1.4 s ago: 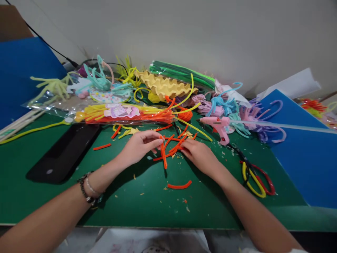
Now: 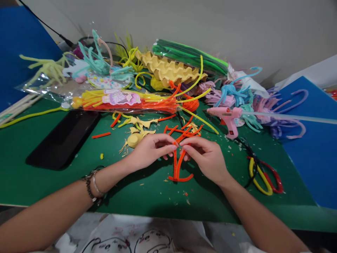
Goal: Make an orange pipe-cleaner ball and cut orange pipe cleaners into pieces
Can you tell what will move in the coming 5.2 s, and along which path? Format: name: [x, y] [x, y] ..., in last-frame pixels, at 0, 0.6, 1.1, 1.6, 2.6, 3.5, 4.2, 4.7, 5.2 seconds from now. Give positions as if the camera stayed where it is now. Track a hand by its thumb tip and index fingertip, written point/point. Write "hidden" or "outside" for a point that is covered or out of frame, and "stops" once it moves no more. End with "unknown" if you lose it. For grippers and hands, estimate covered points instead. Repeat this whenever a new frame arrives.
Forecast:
orange pipe-cleaner bundle: [175, 164] [176, 167] [176, 168] [174, 166] [175, 168] [171, 146] [171, 143] [169, 139] [167, 136]
left hand: [178, 149]/[179, 149] [182, 152]/[178, 153] [181, 150]/[178, 152] [183, 155]/[182, 153] [183, 161]/[176, 160] [176, 137]/[167, 140] [175, 135]/[166, 137] [171, 134]/[165, 137] [165, 129]/[161, 134]
right hand: [183, 147]/[180, 148] [179, 151]/[179, 151] [179, 150]/[181, 150] [182, 146]/[187, 149] [185, 147]/[184, 142] [172, 158]/[184, 165] [175, 156]/[179, 159] [179, 152]/[181, 154] [197, 159]/[213, 171]

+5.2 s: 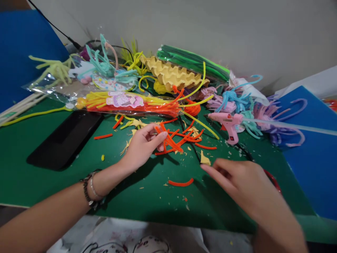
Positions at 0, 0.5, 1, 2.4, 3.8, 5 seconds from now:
orange pipe-cleaner bundle: [169, 140] [165, 136] [166, 136] [165, 136] [173, 148] [170, 143]
left hand: [167, 133]/[163, 138] [163, 129]/[160, 133] [163, 130]/[161, 134] [162, 130]/[160, 134] [172, 142]/[168, 143] [168, 138]/[163, 139]
right hand: [198, 164]/[214, 177] [197, 160]/[202, 168] [196, 156]/[199, 165] [203, 157]/[208, 164] [193, 164]/[193, 163] [189, 156]/[195, 171]

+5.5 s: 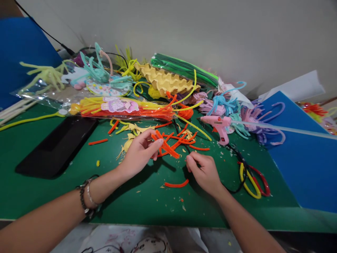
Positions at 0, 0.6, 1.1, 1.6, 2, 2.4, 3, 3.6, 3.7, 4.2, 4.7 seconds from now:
orange pipe-cleaner bundle: [166, 146] [168, 150] [173, 172] [170, 169] [170, 167] [167, 160] [164, 145] stops
pink hot glue gun: [219, 124] [219, 124] [219, 124] [219, 124] [219, 124] [219, 124] [228, 122] [220, 144] [216, 144] [214, 144] [217, 144]
left hand: [164, 140]/[159, 142] [167, 142]/[161, 147] [177, 161]/[176, 162] [175, 159]/[169, 162] [177, 158]/[167, 159] [170, 148]/[163, 153] [161, 136]/[159, 140] [163, 139]/[161, 140] stops
right hand: [186, 157]/[192, 173] [199, 146]/[203, 153] [171, 152]/[168, 154] [187, 131]/[192, 151] [196, 140]/[204, 154] [211, 138]/[212, 145] [222, 129]/[223, 128] [209, 155]/[221, 163] [209, 155]/[220, 162] [209, 155]/[219, 161] [214, 156]/[223, 162]

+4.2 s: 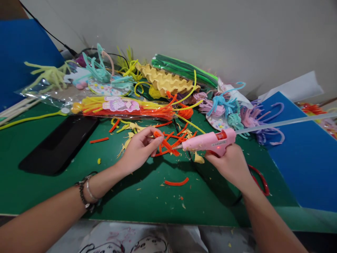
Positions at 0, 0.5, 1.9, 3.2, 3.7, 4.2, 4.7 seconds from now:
orange pipe-cleaner bundle: [166, 145] [166, 145] [164, 141] [154, 138] [159, 144] [166, 157] [167, 164]
short orange pipe-cleaner piece: hidden hidden hidden hidden [193, 158] [182, 152] [175, 163]
pink hot glue gun: [213, 142] [215, 142] [228, 123] [220, 124] stops
left hand: [163, 138]/[161, 139] [165, 138]/[161, 138] [162, 134]/[160, 137] [152, 124]/[152, 130] [157, 130]/[157, 136] [167, 142]/[162, 150] [170, 150]/[165, 156]
right hand: [209, 153]/[218, 160] [213, 154]/[222, 160] [223, 129]/[221, 132] [166, 155]/[166, 157] [185, 155]/[178, 145] [181, 140]/[185, 143] [172, 151]/[178, 156]

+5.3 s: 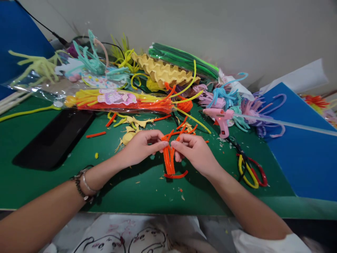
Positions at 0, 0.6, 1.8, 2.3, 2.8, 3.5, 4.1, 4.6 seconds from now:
orange pipe-cleaner bundle: [167, 157] [169, 156] [169, 154] [168, 155] [166, 143] [167, 141] [165, 137] [164, 137]
pink hot glue gun: [221, 117] [221, 117] [221, 117] [221, 117] [221, 117] [226, 112] [213, 126] [209, 127]
left hand: [170, 144]/[164, 148] [170, 143]/[163, 148] [176, 153]/[166, 153] [175, 154]/[163, 154] [168, 139]/[163, 144] [167, 139]/[161, 142] [165, 136]/[159, 140] [164, 135]/[158, 139]
right hand: [169, 142]/[177, 151] [168, 140]/[176, 151] [168, 141]/[176, 145] [166, 143]/[173, 146] [212, 122]/[219, 130] [221, 122]/[225, 118] [206, 139]/[215, 138] [205, 140]/[212, 140]

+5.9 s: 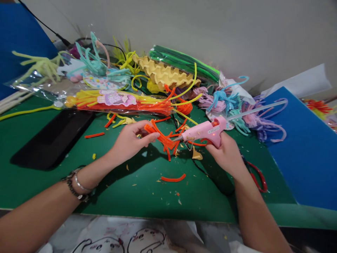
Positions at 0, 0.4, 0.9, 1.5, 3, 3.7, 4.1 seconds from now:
orange pipe-cleaner bundle: [161, 136] [159, 133] [160, 134] [157, 129] [156, 129] [160, 141] [161, 144]
short orange pipe-cleaner piece: hidden hidden hidden hidden [179, 148] [195, 140] [182, 140]
pink hot glue gun: [208, 131] [211, 132] [220, 122] stops
left hand: [158, 134]/[154, 139] [157, 132]/[153, 137] [156, 132]/[152, 136] [154, 128]/[153, 131] [154, 126]/[150, 137] [158, 132]/[156, 143] [160, 135]/[157, 145]
right hand: [208, 143]/[211, 141] [209, 143]/[214, 141] [217, 132]/[217, 128] [218, 147]/[217, 147] [186, 146]/[184, 150] [182, 123]/[188, 133] [177, 117]/[176, 129]

